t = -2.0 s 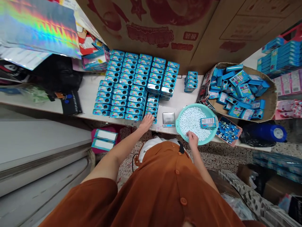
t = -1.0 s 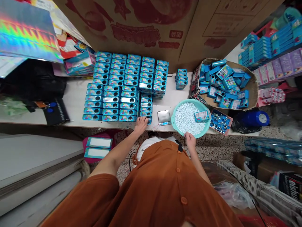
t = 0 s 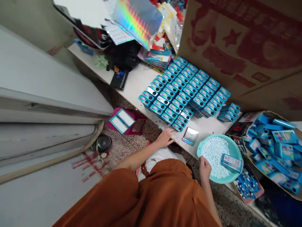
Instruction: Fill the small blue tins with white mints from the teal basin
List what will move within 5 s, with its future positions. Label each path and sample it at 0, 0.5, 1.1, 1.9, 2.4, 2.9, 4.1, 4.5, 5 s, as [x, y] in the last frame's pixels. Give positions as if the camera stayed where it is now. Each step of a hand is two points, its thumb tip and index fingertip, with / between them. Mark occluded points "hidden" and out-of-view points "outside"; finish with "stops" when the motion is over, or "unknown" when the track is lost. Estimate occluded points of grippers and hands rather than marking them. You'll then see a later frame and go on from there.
teal cardboard display tray with white inside: [126, 118] [126, 118] [125, 117] [180, 118] stops
small blue tin: [229, 117] [229, 117] [229, 117] [229, 117] [229, 117] [229, 117] [229, 117] [224, 121] [203, 132]
left hand: [174, 139]/[176, 131] [134, 128]/[132, 126] [135, 123]/[134, 124] [163, 143]/[175, 143] unknown
right hand: [202, 157]/[198, 159] [187, 158]/[186, 162] [185, 158]/[183, 163] unknown

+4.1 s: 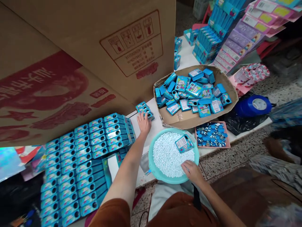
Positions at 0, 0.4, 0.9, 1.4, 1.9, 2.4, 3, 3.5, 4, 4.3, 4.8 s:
small blue tin: [150, 116] [151, 121] [138, 163] [144, 164] stops
handful of white mints: hidden hidden hidden hidden hidden hidden hidden hidden [166, 164] [157, 162] [144, 159]
left hand: [151, 121]/[148, 114] [148, 125]/[149, 123] [139, 166]/[133, 162] [144, 172]/[138, 165] [146, 194]/[142, 184] [141, 197]/[141, 190] [141, 197]/[142, 190] [140, 201]/[141, 195] [140, 202]/[141, 196] [140, 202]/[141, 197] [138, 207]/[139, 201]
right hand: [183, 165]/[183, 170] [183, 166]/[183, 170] [183, 167]/[183, 170] [181, 177]/[182, 179] [176, 186]/[176, 187] [174, 190]/[174, 190] [168, 169]/[171, 162] [165, 162]/[169, 167] [166, 158]/[165, 160] [159, 153]/[157, 158] [144, 149]/[144, 155]

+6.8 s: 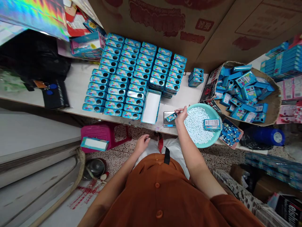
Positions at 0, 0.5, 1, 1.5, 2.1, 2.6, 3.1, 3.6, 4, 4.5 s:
small blue tin: [171, 117] [171, 117] [171, 117] [171, 117] [172, 116] [176, 116] [175, 115] [191, 122] [189, 121] [171, 114]
handful of white mints: [178, 113] [186, 115] hidden hidden hidden hidden hidden hidden hidden hidden
left hand: [149, 138]/[150, 136] [152, 137]/[152, 135] [165, 130]/[165, 129] [170, 121]/[169, 120] [172, 120]/[171, 120] [180, 117]/[178, 111] [178, 118]/[175, 113] [189, 125]/[193, 119] [191, 125]/[189, 119] [173, 116]/[170, 109]
right hand: [186, 107]/[180, 110] [193, 111]/[188, 114] [203, 128]/[198, 131] [199, 134]/[197, 134] [201, 136]/[199, 135] [202, 136]/[200, 135] [205, 138]/[204, 136] [206, 137]/[202, 136] [205, 136]/[202, 135] [205, 133]/[201, 133]

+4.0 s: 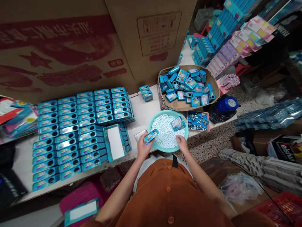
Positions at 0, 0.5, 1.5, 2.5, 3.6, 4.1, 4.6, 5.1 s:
small blue tin: [151, 136] [126, 143] [139, 138] stops
left hand: [153, 140]/[149, 135] [127, 144]/[123, 139] [142, 143]/[134, 136] [142, 153]/[134, 145] [140, 146]/[134, 140] [140, 144]/[134, 138] [140, 143]/[135, 137] [141, 141]/[137, 135]
right hand: [176, 137]/[175, 138] [173, 136]/[172, 137] [173, 140]/[172, 140] [175, 141]/[174, 141] [165, 142]/[165, 143] [151, 136]/[150, 135] [154, 139]/[154, 135] [173, 145]/[172, 144]

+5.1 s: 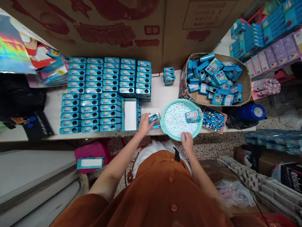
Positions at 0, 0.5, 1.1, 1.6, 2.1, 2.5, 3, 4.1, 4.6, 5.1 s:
small blue tin: [153, 118] [152, 116] [131, 104] [130, 101] [129, 101] [126, 98] stops
small blue tin: [168, 69] [168, 69] [168, 69] [168, 69] [168, 69] [168, 69] [168, 69] [168, 69] [168, 69] [171, 88]
pair of small blue tins: [169, 77] [169, 77] [169, 77] [169, 77] [169, 77] [169, 77] [171, 78] [164, 99] [163, 103] [162, 103]
left hand: [153, 121]/[151, 114] [148, 121]/[151, 114] [125, 107]/[130, 102] [126, 103]/[132, 99] [133, 106]/[134, 98] [175, 112]/[177, 105] [170, 82]/[172, 66] [163, 101]/[167, 94] [164, 106]/[165, 98] [174, 95]/[167, 84]
right hand: [183, 134]/[181, 133] [180, 134]/[178, 132] [131, 131]/[134, 126] [130, 131]/[135, 127] [149, 130]/[150, 122] [188, 134]/[187, 130] [192, 135]/[191, 132] [192, 136]/[189, 134] [192, 133]/[189, 132] [194, 135]/[191, 133]

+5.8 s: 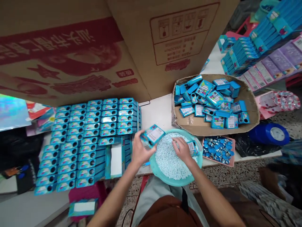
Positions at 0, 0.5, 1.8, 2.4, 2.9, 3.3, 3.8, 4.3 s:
small blue tin: [153, 135] [131, 169] [141, 157] [141, 157] [141, 157] [138, 160] [155, 161] [141, 161]
left hand: [155, 144]/[144, 130] [146, 171]/[133, 161] [141, 169]/[128, 158] [129, 180]/[128, 169] [135, 164]/[140, 154] [133, 168]/[136, 159] [149, 170]/[151, 160] [143, 170]/[136, 158]
right hand: [174, 143]/[171, 140] [163, 125]/[164, 122] [160, 127]/[160, 126] [177, 181]/[178, 173] [177, 204]/[179, 193] [181, 212]/[181, 201] [186, 204]/[183, 195] [192, 184]/[190, 177]

